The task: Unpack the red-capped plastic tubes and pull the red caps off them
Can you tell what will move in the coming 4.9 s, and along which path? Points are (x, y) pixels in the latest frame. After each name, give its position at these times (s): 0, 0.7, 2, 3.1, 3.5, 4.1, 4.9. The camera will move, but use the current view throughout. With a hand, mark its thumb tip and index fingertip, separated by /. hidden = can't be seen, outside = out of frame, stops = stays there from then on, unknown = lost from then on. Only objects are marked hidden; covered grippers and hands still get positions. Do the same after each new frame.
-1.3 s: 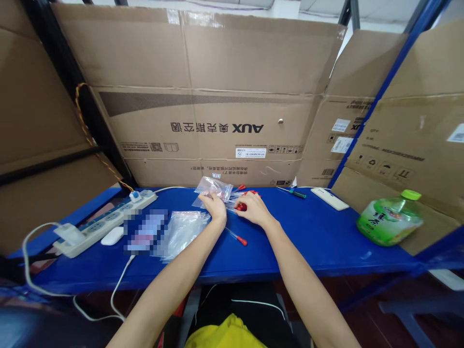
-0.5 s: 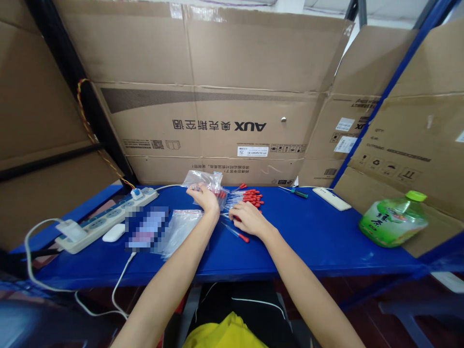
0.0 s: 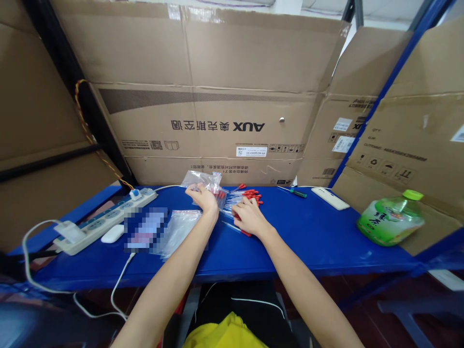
clear zip bag: (202, 182) (203, 181) (240, 182) (240, 207) (236, 191) (239, 193) (238, 201)
red-capped plastic tube: (239, 229) (238, 222) (249, 224) stops
left hand: (199, 186)/(196, 187) (199, 186)/(196, 186) (228, 178)/(225, 179) (237, 187)/(234, 192) (225, 175)/(223, 178) (224, 179)/(224, 180) (244, 188)/(245, 189)
right hand: (236, 217)/(235, 217) (237, 225)/(237, 222) (252, 189)/(253, 190) (254, 187)/(252, 192) (255, 186)/(252, 188) (257, 185)/(255, 188) (246, 192)/(246, 193)

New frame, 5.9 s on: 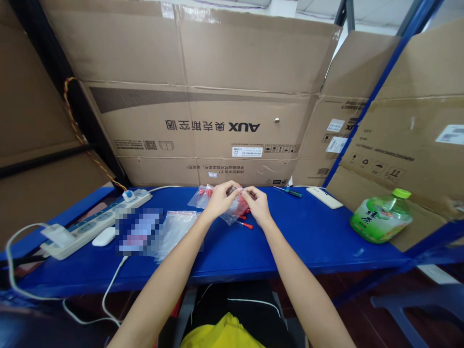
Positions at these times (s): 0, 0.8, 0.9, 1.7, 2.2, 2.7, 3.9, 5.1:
clear zip bag: (232, 208) (233, 207) (233, 207) (233, 205) (233, 201) (233, 204) (178, 232) (178, 232)
clear zip bag: (201, 196) (201, 196) (201, 196) (201, 196) (201, 196) (201, 196) (217, 196) (232, 199)
left hand: (242, 189)/(242, 191) (241, 188)/(240, 191) (241, 188)/(240, 192) (240, 186)/(238, 190) (232, 180)/(230, 189) (232, 180)/(230, 190) (211, 194)/(205, 193) (238, 192)/(233, 198)

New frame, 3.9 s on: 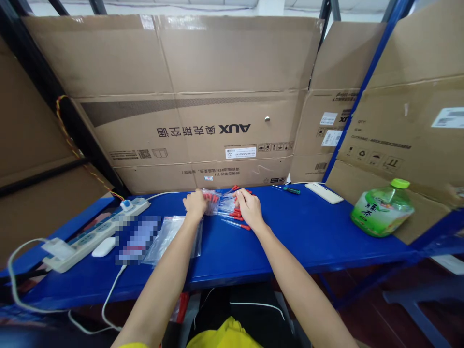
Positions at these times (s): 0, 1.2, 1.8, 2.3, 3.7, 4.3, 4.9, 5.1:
clear zip bag: (211, 200) (226, 202) (228, 204) (228, 204) (225, 184) (223, 185) (226, 188) (225, 189)
left hand: (207, 199)/(202, 197) (232, 195)/(228, 201) (228, 197)/(228, 202) (225, 192)/(226, 197) (228, 189)/(230, 186) (225, 188)/(225, 189) (229, 191)/(225, 191) (227, 191)/(221, 191)
right hand: (238, 193)/(232, 199) (230, 200)/(231, 203) (231, 200)/(233, 204) (236, 202)/(228, 199) (230, 200)/(233, 191) (232, 198)/(235, 190) (233, 198)/(234, 191) (235, 195)/(234, 188)

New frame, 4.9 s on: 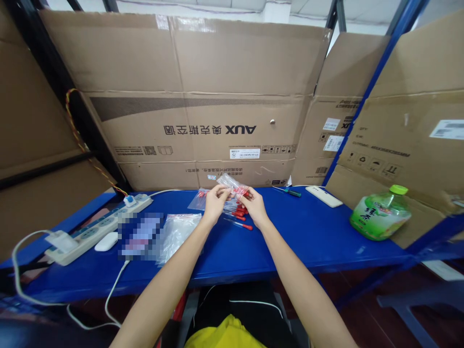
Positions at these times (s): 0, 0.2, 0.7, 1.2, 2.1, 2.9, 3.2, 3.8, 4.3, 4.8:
clear zip bag: (231, 187) (230, 188) (226, 191) (223, 190) (222, 194) (226, 195) (225, 197) (202, 187) (211, 191) (214, 197)
bunch of red-capped tubes: (236, 191) (237, 191) (236, 196) (237, 195) (238, 198) (237, 201) (236, 203) (232, 210) (232, 212) hidden
left hand: (234, 190)/(230, 189) (231, 190)/(226, 190) (226, 189)/(221, 187) (218, 187)/(214, 186) (220, 192)/(215, 190) (226, 194)/(220, 193) (225, 196)/(219, 194) (197, 190)/(190, 189) (209, 191)/(200, 189) (209, 195)/(202, 194)
right hand: (238, 197)/(238, 190) (240, 194)/(238, 187) (235, 200)/(235, 193) (240, 199)/(239, 193) (239, 202)/(239, 196) (238, 206)/(236, 198) (240, 209)/(235, 201) (236, 213)/(233, 206) (235, 212)/(229, 209) (218, 236)/(221, 223)

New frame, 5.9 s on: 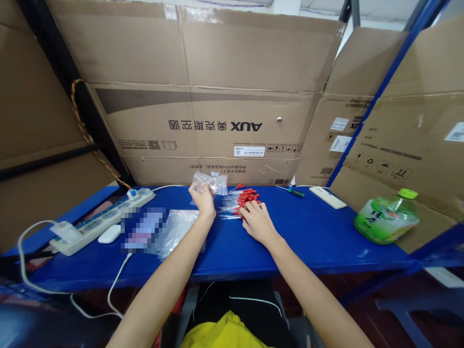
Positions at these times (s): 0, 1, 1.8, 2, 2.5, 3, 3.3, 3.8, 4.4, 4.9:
clear zip bag: (210, 184) (243, 197) (242, 194) (242, 195) (241, 205) (240, 209) (242, 208) (243, 209) (225, 205) (198, 224)
left hand: (207, 183)/(199, 183) (241, 194)/(239, 189) (230, 181)/(228, 185) (226, 181)/(222, 179) (244, 193)/(243, 198) (248, 198)/(245, 205) (248, 196)/(244, 202) (250, 199)/(246, 203) (226, 184)/(221, 192) (191, 198)/(186, 209)
right hand: (243, 219)/(241, 217) (260, 194)/(257, 195) (254, 197)/(254, 199) (253, 198)/(252, 200) (248, 201)/(249, 205) (247, 203)/(248, 209) (248, 202)/(248, 206) (248, 201)/(248, 205) (233, 193)/(235, 198) (202, 203)/(212, 208)

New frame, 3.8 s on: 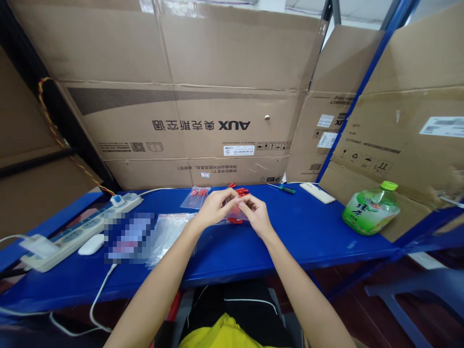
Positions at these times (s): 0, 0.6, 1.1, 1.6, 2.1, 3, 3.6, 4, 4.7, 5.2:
clear zip bag: (232, 211) (211, 208) (184, 229) (175, 235) (177, 235) (165, 237) stops
clear zip bag: (194, 198) (194, 198) (194, 198) (194, 198) (194, 198) (186, 193) (169, 148) (192, 174) (212, 183) (212, 183)
left hand: (240, 199)/(237, 204) (214, 186)/(211, 194) (179, 202)/(175, 214) (169, 208)/(168, 220) (179, 210)/(172, 201) (162, 211)/(162, 204) (211, 169)/(211, 179) (215, 178)/(215, 185) stops
right hand: (238, 202)/(239, 205) (222, 194)/(225, 199) (191, 206)/(202, 211) (170, 214)/(185, 219) (200, 191)/(208, 189) (199, 192)/(202, 185) (215, 172)/(214, 172) (215, 185)/(216, 187) (225, 185)/(224, 189) (228, 192)/(217, 183)

